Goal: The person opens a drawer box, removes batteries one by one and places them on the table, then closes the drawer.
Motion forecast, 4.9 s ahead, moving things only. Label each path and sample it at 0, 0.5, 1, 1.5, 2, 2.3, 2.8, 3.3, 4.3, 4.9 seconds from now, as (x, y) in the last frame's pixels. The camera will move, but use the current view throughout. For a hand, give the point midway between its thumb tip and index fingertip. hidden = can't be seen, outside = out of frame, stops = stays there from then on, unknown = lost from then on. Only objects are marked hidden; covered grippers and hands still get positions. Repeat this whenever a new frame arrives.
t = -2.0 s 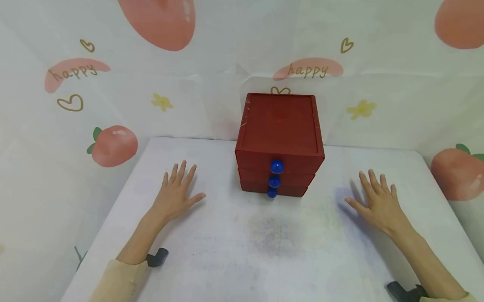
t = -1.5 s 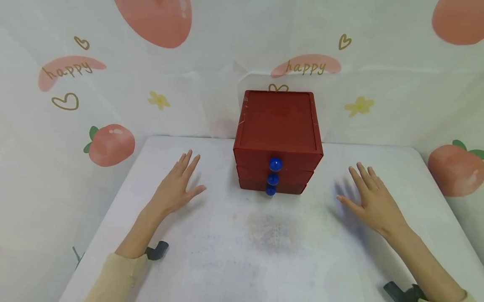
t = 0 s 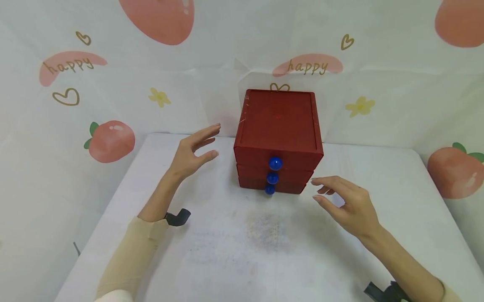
red drawer with blue knob: (277, 159) (277, 159) (277, 159) (277, 159) (277, 159) (277, 159) (277, 159) (278, 163) (278, 171) (278, 176)
left hand: (215, 140) (224, 131) (236, 126) (241, 125) stops
right hand: (314, 191) (297, 187) (285, 179) (277, 174) (272, 169) (270, 166) (269, 166) (269, 173) (270, 187) (270, 198)

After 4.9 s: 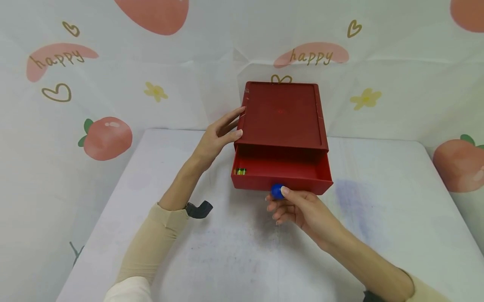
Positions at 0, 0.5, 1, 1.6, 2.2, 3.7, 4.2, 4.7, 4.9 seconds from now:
red drawer with blue knob: (281, 174) (281, 179) (280, 184) (278, 189) stops
right hand: (273, 197) (271, 208) (270, 217) (268, 225) (266, 229) (277, 239) (269, 208) (260, 192) (255, 192)

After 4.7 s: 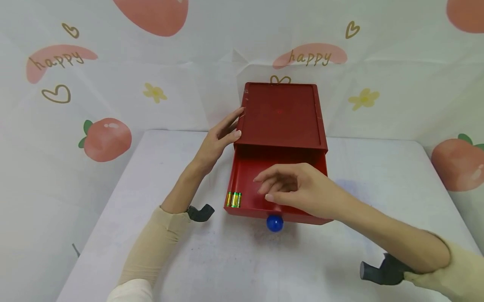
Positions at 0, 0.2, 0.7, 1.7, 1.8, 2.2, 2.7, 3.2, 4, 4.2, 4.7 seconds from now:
green and yellow battery: (239, 200) (239, 200) (239, 200) (239, 200) (239, 200) (240, 199) (244, 187) (244, 187) (249, 182) (256, 174) (265, 160)
right hand: (260, 192) (255, 192) (243, 197) (237, 203) (236, 203) (237, 203) (237, 195) (237, 197) (240, 191) (244, 187) (252, 176)

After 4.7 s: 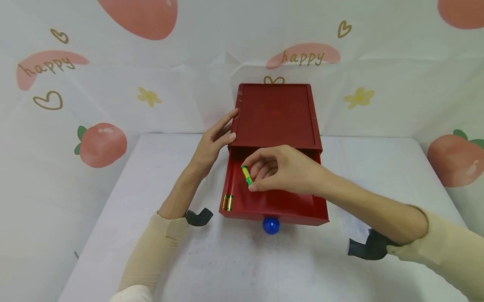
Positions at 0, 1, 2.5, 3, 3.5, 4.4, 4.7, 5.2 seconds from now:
green and yellow battery: (247, 175) (288, 158) (334, 150) (333, 162) (331, 169) (325, 182) hidden hidden
right hand: (246, 179) (288, 160) (335, 152) (333, 165) (332, 172) (324, 183) stops

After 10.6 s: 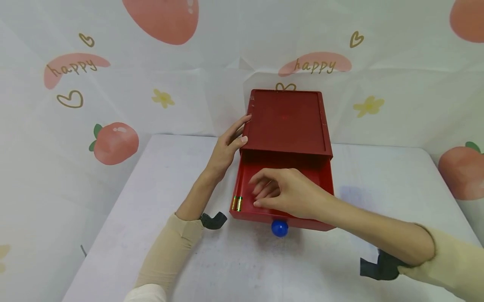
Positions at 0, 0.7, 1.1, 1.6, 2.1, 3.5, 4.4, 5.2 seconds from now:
green and yellow battery: (239, 204) (239, 204) (239, 204) (239, 204) (239, 202) (241, 198) (246, 197) (257, 184)
right hand: (251, 197) (242, 204) (238, 206) (238, 206) (237, 207) (237, 202) (243, 200) (255, 188)

